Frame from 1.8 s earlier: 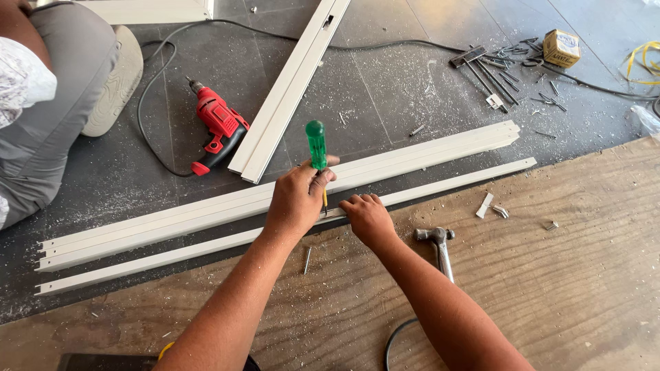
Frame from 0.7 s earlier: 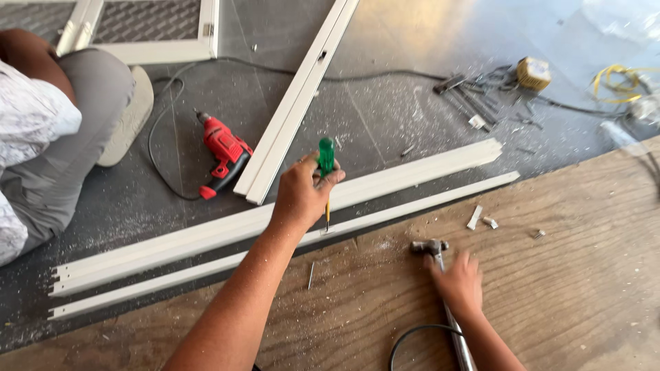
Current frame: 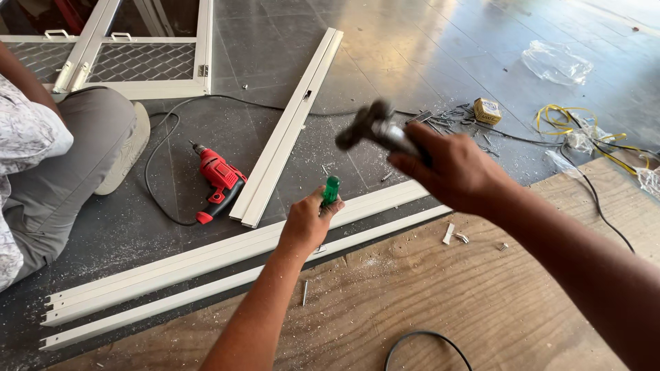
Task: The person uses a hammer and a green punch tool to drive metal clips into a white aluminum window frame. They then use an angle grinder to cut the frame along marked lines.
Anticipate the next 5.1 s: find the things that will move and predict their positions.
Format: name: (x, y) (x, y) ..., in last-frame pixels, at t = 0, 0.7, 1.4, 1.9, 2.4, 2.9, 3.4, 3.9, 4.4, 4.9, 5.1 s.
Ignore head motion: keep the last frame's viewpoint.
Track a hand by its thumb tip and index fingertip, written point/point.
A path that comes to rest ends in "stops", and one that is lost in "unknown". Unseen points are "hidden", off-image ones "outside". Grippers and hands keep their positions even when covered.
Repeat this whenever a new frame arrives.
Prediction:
green-handled screwdriver used as a punch: (330, 198) (327, 198) (333, 195) (335, 192) (338, 189) (338, 193) (339, 193) (338, 195) (339, 197) (340, 195) (362, 191)
ball-peen hammer with steel handle: (400, 142) (392, 149) (440, 130) (427, 128) (413, 141) (406, 145) (396, 171) (424, 131) (402, 153) (414, 168) (439, 202)
left hand: (345, 203)/(336, 201) (342, 200)/(335, 198) (346, 201)/(338, 200) (347, 198)/(337, 200) (348, 196)/(341, 196) (349, 199)/(344, 199) (345, 199)/(343, 199) (348, 199)/(342, 202) (350, 198)/(347, 200) (352, 198)/(346, 199) (365, 195)/(360, 194)
right hand: (396, 161)/(411, 161) (391, 162)/(411, 156) (428, 136)/(431, 143) (420, 138)/(429, 152) (406, 149)/(428, 157) (400, 153)/(419, 166) (394, 172)/(407, 167) (403, 147)/(430, 158) (389, 164)/(420, 168) (393, 178)/(420, 173) (413, 186)/(430, 201)

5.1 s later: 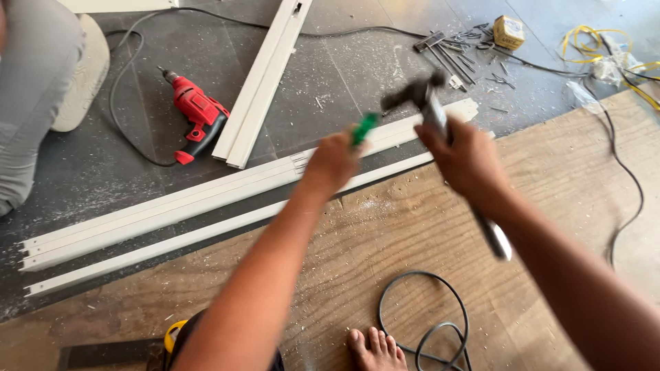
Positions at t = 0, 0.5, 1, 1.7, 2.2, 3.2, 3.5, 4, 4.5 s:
green-handled screwdriver used as a punch: (359, 136) (283, 130) (256, 230) (250, 238) (250, 236) (280, 114) (286, 121) (308, 122) (317, 129)
ball-peen hammer with steel handle: (450, 149) (434, 208) (386, 249) (377, 246) (377, 246) (377, 246) (377, 246) (377, 246) (389, 259)
long white aluminum profile strip: (278, 209) (278, 209) (278, 209) (273, 192) (282, 201) (285, 211) stops
left hand: (363, 142)/(357, 140) (292, 119)/(296, 124) (286, 223)/(277, 209) (286, 222)/(274, 209) (285, 221)/(273, 214) (297, 110)/(291, 105) (302, 118)/(298, 114) (318, 128)/(321, 124) (325, 138)/(324, 138)
right hand: (420, 130)/(437, 148) (409, 188)/(420, 202) (370, 255)/(377, 251) (319, 223)/(306, 204) (320, 185)/(316, 181) (331, 183)/(318, 179) (329, 184)/(318, 179) (330, 184)/(318, 179) (378, 262)/(380, 250)

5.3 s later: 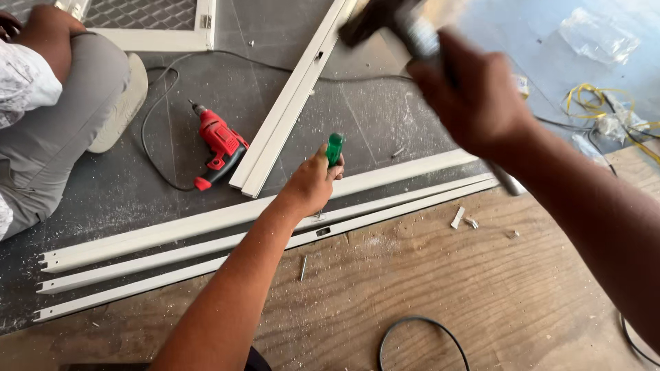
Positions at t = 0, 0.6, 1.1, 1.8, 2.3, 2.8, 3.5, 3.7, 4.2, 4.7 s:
ball-peen hammer with steel handle: (433, 62) (397, 127) (398, 111) (411, 120) (413, 120) (412, 119) (413, 103) (474, 78) (407, 129) (442, 141)
left hand: (336, 168)/(337, 165) (340, 167)/(338, 166) (338, 168)/(339, 168) (343, 171)/(341, 170) (345, 171)/(342, 171) (347, 170)/(344, 169) (346, 174)/(344, 173) (344, 173)/(344, 170) (343, 175)/(344, 174) (328, 159)/(321, 157)
right hand: (406, 84)/(426, 84) (392, 144)/(413, 138) (396, 132)/(415, 132) (400, 137)/(420, 137) (402, 135)/(423, 137) (402, 137)/(420, 139) (411, 120)/(433, 117) (449, 54)/(454, 66) (402, 139)/(416, 131) (422, 144)/(439, 152)

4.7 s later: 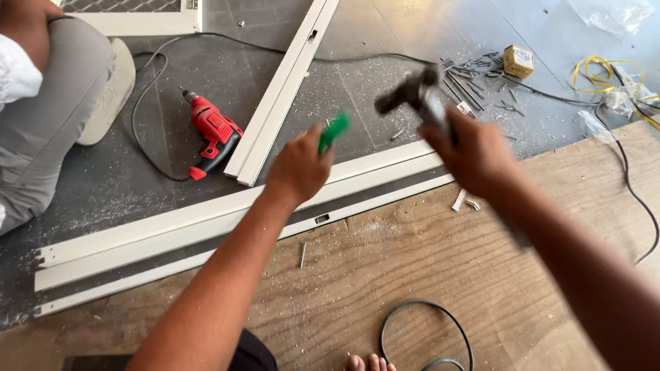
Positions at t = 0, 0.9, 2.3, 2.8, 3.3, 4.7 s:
green-handled screwdriver used as a punch: (326, 140) (259, 219) (301, 166) (305, 170) (333, 170) (321, 174)
ball-peen hammer with steel handle: (445, 129) (406, 241) (411, 243) (410, 242) (452, 73) (406, 159)
long white aluminum profile strip: (297, 204) (300, 212) (298, 223) stops
left hand: (326, 149)/(318, 147) (291, 219)/(285, 210) (316, 158)/(306, 156) (329, 168)/(314, 169) (353, 177)/(335, 177) (345, 173)/(330, 174)
right hand: (424, 133)/(442, 141) (382, 219)/(394, 234) (386, 223)/(401, 241) (387, 224)/(402, 240) (421, 107)/(444, 102) (388, 172)/(410, 170)

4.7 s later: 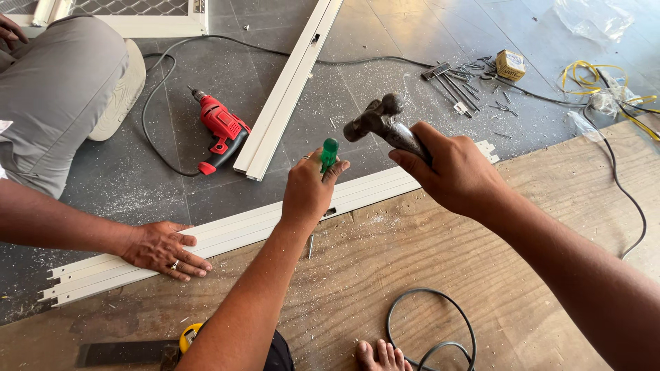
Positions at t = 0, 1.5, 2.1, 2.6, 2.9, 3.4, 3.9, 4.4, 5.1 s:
green-handled screwdriver used as a punch: (327, 163) (337, 171) (329, 159) (324, 161) (298, 164) (311, 150) (314, 148) (322, 145) (335, 145)
ball-peen hammer with steel handle: (410, 144) (394, 146) (408, 124) (397, 128) (407, 137) (403, 146) (401, 148) (401, 140) (454, 43)
left hand: (350, 161)/(335, 164) (359, 171)/(339, 170) (349, 165)/(333, 161) (345, 162)/(330, 164) (313, 155)/(309, 160) (330, 140)/(317, 147) (334, 140)/(321, 148) (346, 144)/(332, 154) (355, 147)/(337, 156)
right hand: (394, 156)/(414, 155) (390, 149)/(407, 141) (397, 145)/(421, 141) (388, 145)/(413, 142) (393, 147)/(412, 153) (390, 152)/(407, 159) (387, 156)/(403, 162) (388, 147)/(406, 156) (418, 71)/(433, 64)

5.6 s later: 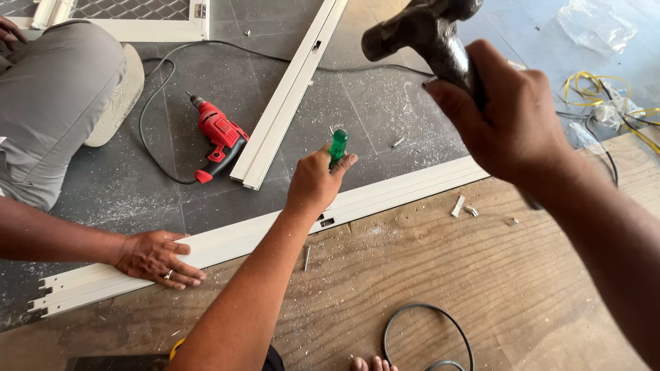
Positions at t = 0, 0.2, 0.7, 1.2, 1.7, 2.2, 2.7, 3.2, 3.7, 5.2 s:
ball-peen hammer with steel handle: (459, 74) (445, 100) (434, 125) (425, 129) (425, 131) (440, 110) (440, 74) (522, 79) (457, 131) (392, 214)
left hand: (358, 156)/(337, 165) (355, 155)/(338, 165) (356, 154)/(341, 162) (357, 156)/(340, 166) (356, 153)/(340, 163) (361, 161)/(345, 169) (365, 159)/(348, 165) (360, 158)/(345, 165) (355, 154)/(340, 164) (359, 151)/(347, 153)
right hand: (433, 88)/(464, 90) (425, 119)/(446, 120) (418, 141)/(442, 139) (408, 145)/(432, 145) (409, 146)/(431, 148) (425, 126)/(444, 126) (421, 105)/(443, 100) (490, 77)/(511, 86) (435, 133)/(456, 139) (369, 200)/(374, 199)

